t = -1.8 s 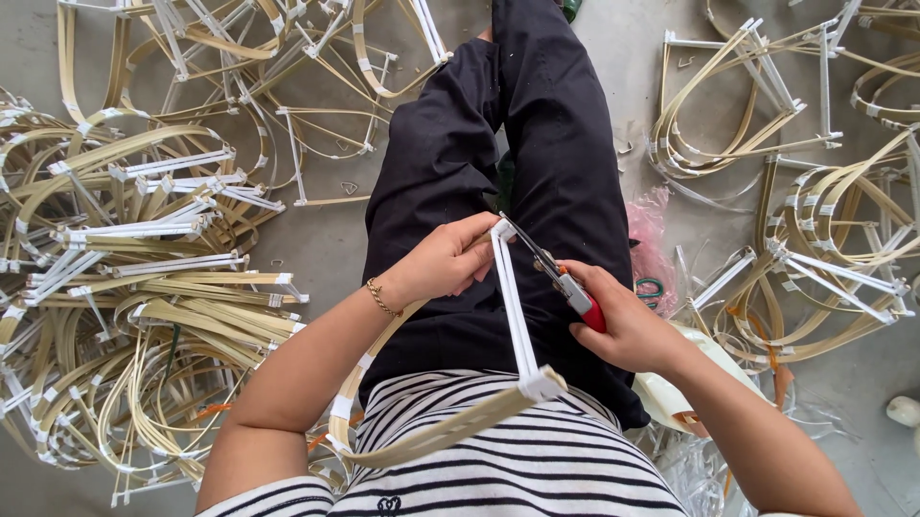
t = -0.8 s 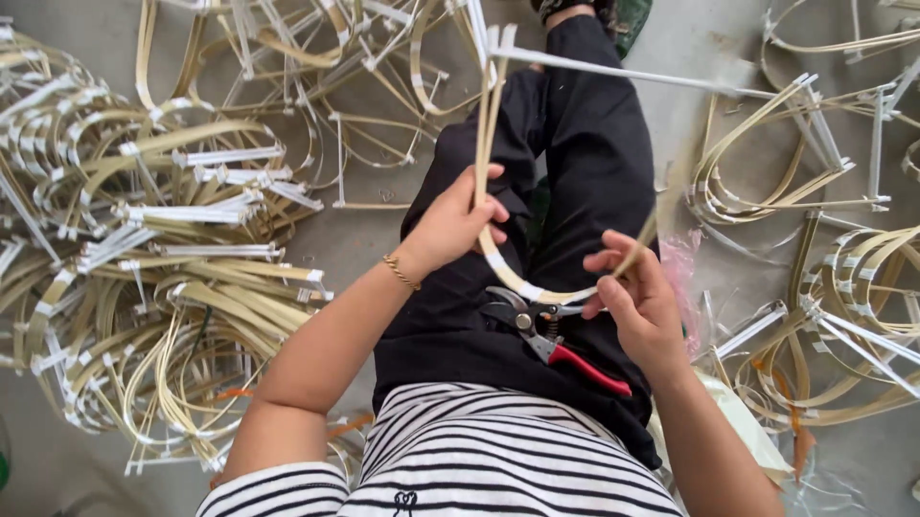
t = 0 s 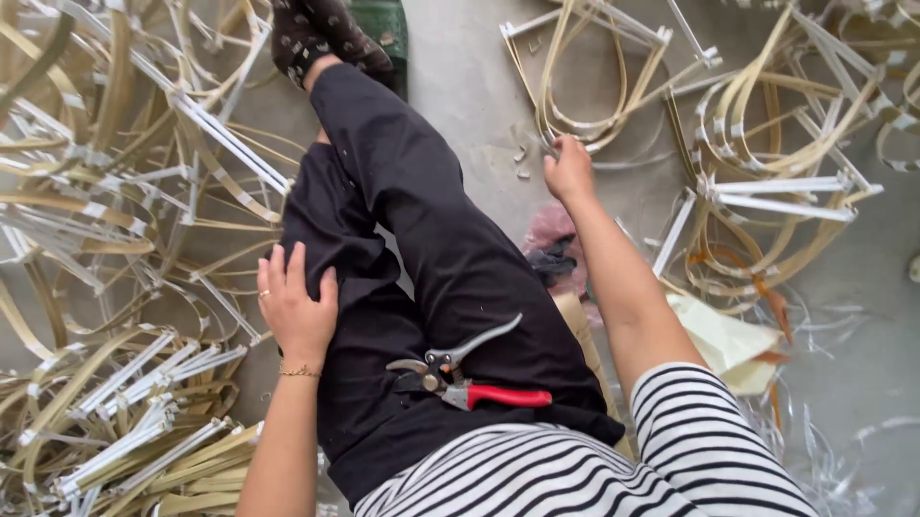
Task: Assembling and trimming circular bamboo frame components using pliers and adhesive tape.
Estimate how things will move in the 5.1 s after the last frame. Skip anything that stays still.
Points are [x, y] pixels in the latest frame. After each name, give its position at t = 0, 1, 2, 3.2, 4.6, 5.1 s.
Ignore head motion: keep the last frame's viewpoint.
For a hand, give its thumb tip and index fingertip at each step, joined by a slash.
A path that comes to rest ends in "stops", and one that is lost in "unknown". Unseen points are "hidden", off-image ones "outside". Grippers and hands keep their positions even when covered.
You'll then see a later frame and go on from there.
red-handled pruning shears: [457, 385] [457, 385] [457, 385] [457, 385] [449, 384] [456, 312]
U-shaped bamboo frame with white crossbar: [601, 75] [466, 238] [312, 365] [335, 448] outside outside
left hand: [331, 272]/[300, 245] [396, 271]/[383, 233] [237, 318]/[201, 297] [387, 324]/[412, 298] [379, 379]/[400, 355] [368, 352]/[384, 339]
right hand: [548, 157]/[557, 141] [507, 315]/[491, 311] [429, 310]/[425, 257] [417, 352]/[408, 354] [500, 421]/[453, 348] [491, 334]/[481, 310]

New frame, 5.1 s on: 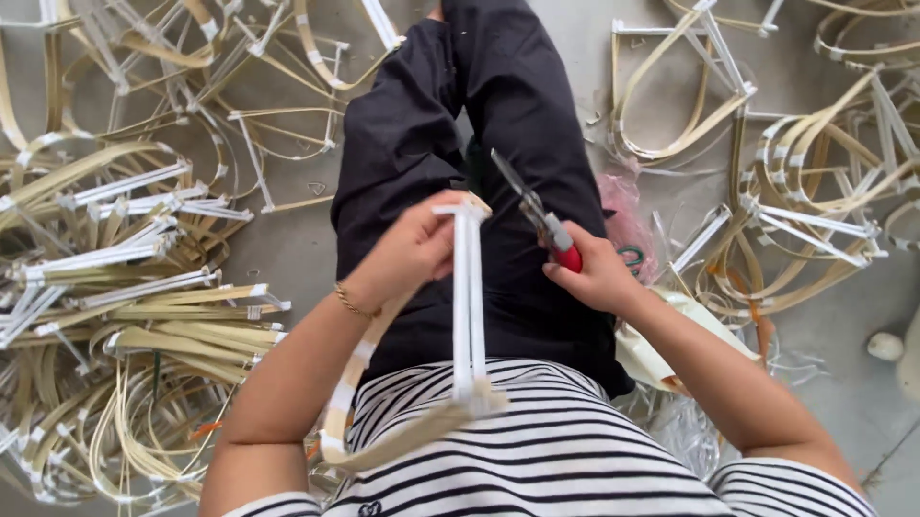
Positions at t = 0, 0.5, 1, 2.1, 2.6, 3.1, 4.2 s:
red-handled pruning shears: [546, 225] [634, 235] [668, 205] stops
dark gray cloth: hidden [612, 230] [612, 230] hidden [569, 239] [619, 216] [543, 211]
U-shaped bamboo frame with white crossbar: [414, 345] [395, 269] [543, 156] [640, 138] [479, 105] [535, 139] [580, 75]
left hand: [467, 223]/[485, 216] [478, 199]/[477, 220] [485, 66]/[489, 72] [506, 122]/[515, 101] [509, 198]/[519, 173] [527, 215]/[537, 190] [439, 152]/[408, 103]
right hand: [550, 268]/[549, 243] [617, 265]/[655, 245] [676, 234]/[637, 214] [642, 217]/[631, 196] [571, 255]/[578, 230] [631, 218]/[643, 187] [537, 207]/[540, 154]

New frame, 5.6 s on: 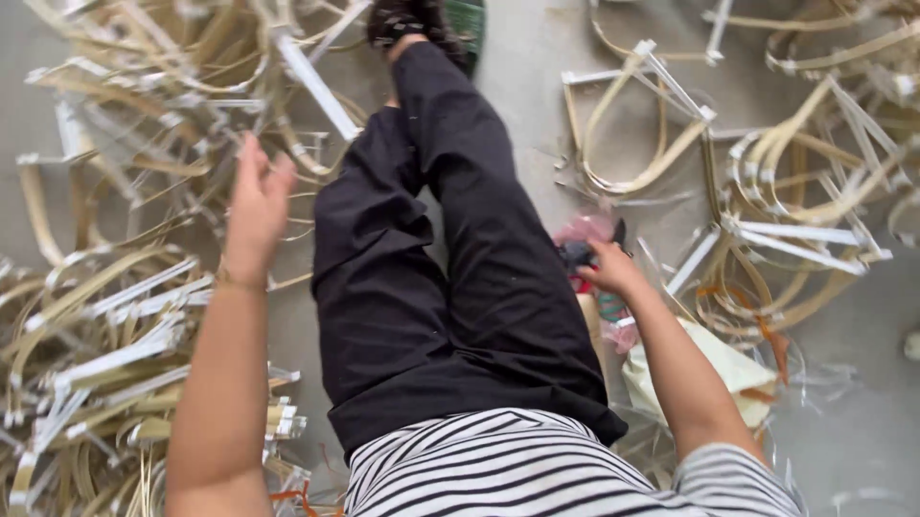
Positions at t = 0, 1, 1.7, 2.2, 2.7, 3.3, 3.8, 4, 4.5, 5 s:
dark gray cloth: [576, 257] hidden hidden hidden [553, 255] [588, 275] [512, 271] [482, 256] [473, 246] hidden
U-shaped bamboo frame with white crossbar: [643, 124] [469, 122] [384, 275] [495, 283] [521, 228] [471, 181] [451, 219] [523, 226] [477, 222] [473, 244]
left hand: [291, 163]/[245, 131] [429, 193]/[440, 168] [289, 277]/[324, 299] [455, 334]/[488, 292] [493, 286]/[497, 272] [481, 282]/[489, 256] [458, 289]/[468, 260] [460, 289]/[471, 249] [452, 291]/[469, 256] [449, 306]/[466, 278]
right hand: [580, 273]/[588, 244] [540, 220]/[543, 197] [506, 271]/[489, 232] [568, 240]/[552, 221] [573, 266]/[564, 240] [603, 260]/[604, 263] [507, 257]/[509, 221] [468, 261]/[488, 212] [466, 246]/[477, 197] [485, 196]/[515, 146]

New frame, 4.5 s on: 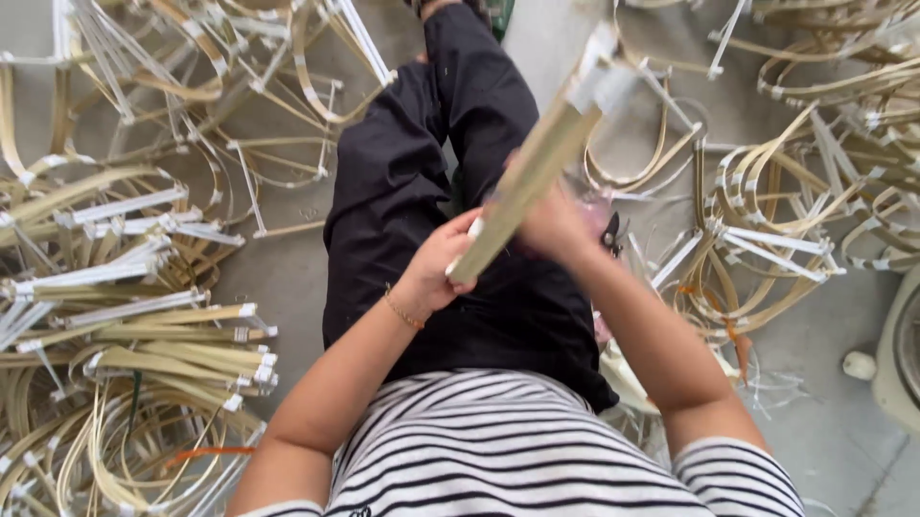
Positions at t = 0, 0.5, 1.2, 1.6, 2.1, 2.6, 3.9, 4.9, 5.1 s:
dark gray cloth: [503, 204] hidden hidden hidden hidden hidden [500, 208] [501, 238] [557, 211]
U-shaped bamboo frame with white crossbar: [539, 158] [526, 181] [559, 180] [537, 184] [529, 168] [501, 222] [521, 275] [510, 112] [575, 130]
left hand: [482, 241]/[500, 211] [475, 257]/[493, 233] [478, 258]/[494, 224] [480, 270]/[497, 244] [481, 257]/[498, 237] [473, 245]/[490, 236] [474, 239]/[485, 233] [455, 191]/[445, 182] [434, 224]/[463, 216]
right hand: [494, 204]/[516, 154] [527, 153]/[562, 109] [503, 190]/[524, 142] [546, 123]/[582, 70] [505, 163]/[526, 126] [488, 211]/[491, 177] [478, 214]/[484, 199] [491, 205]/[492, 182] [559, 165]/[541, 168]

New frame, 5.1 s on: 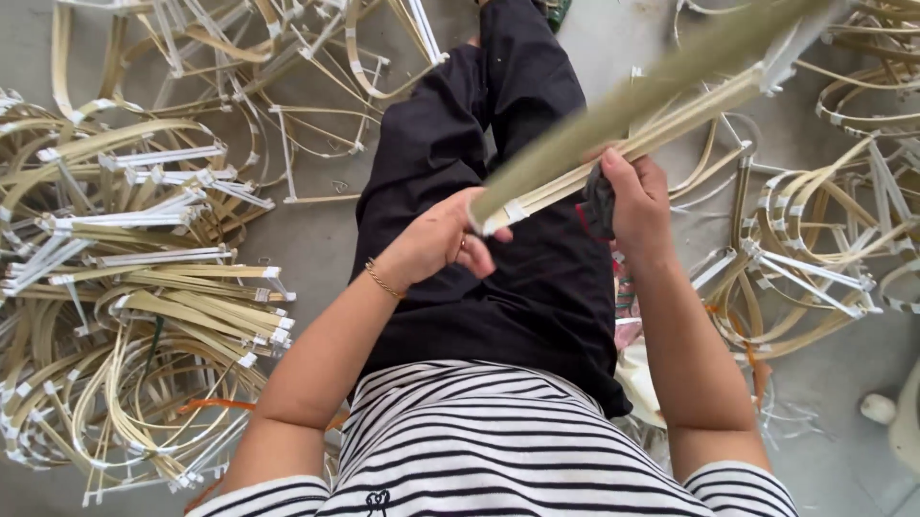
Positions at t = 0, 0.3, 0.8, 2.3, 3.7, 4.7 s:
red-handled pruning shears: [621, 273] [621, 273] [621, 273] [621, 273] [621, 273] [658, 252]
dark gray cloth: [598, 204] [589, 224] [550, 221] hidden hidden [635, 260]
U-shaped bamboo frame with white crossbar: [632, 122] [619, 160] [612, 152] [556, 198] [495, 244] [438, 257]
left hand: [472, 200]/[501, 197] [504, 227]/[532, 201] [526, 232]/[542, 225] [500, 276]/[526, 280] [457, 154]/[464, 165] [499, 187]/[494, 217]
right hand: [609, 157]/[589, 158] [569, 163]/[577, 136] [532, 194]/[547, 169] [696, 175]/[621, 174] [544, 320]/[519, 291] [626, 268]/[640, 272]

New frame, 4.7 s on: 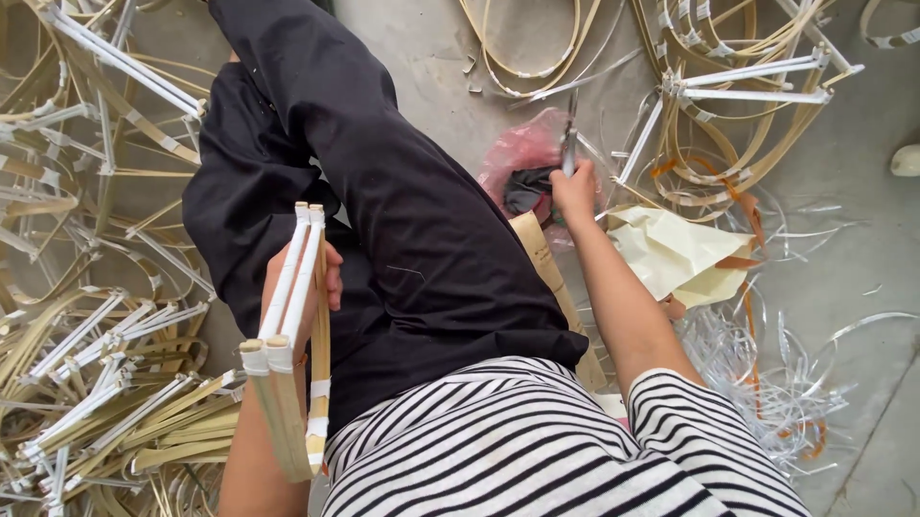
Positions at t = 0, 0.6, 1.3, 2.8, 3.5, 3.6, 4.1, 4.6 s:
red-handled pruning shears: [569, 146] [447, 235] [468, 225] [385, 309] [384, 215] [387, 192] [405, 216] [428, 247]
U-shaped bamboo frame with white crossbar: [295, 345] [289, 358] [334, 429] [338, 428] [298, 321] [307, 338] [333, 414] [342, 418]
left hand: [316, 235]/[336, 261] [312, 255]/[337, 243] [319, 296]/[332, 260] [320, 297]/[343, 277] [185, 276]/[162, 241] [189, 349]/[193, 310] [333, 275]/[355, 277] [330, 281]/[347, 298]
right hand: [556, 172]/[574, 165] [505, 216]/[492, 190] [497, 276]/[492, 249] [451, 330]/[395, 261] [408, 276]/[392, 215] [405, 249]/[392, 192] [451, 271]/[420, 215] [465, 293]/[444, 243]

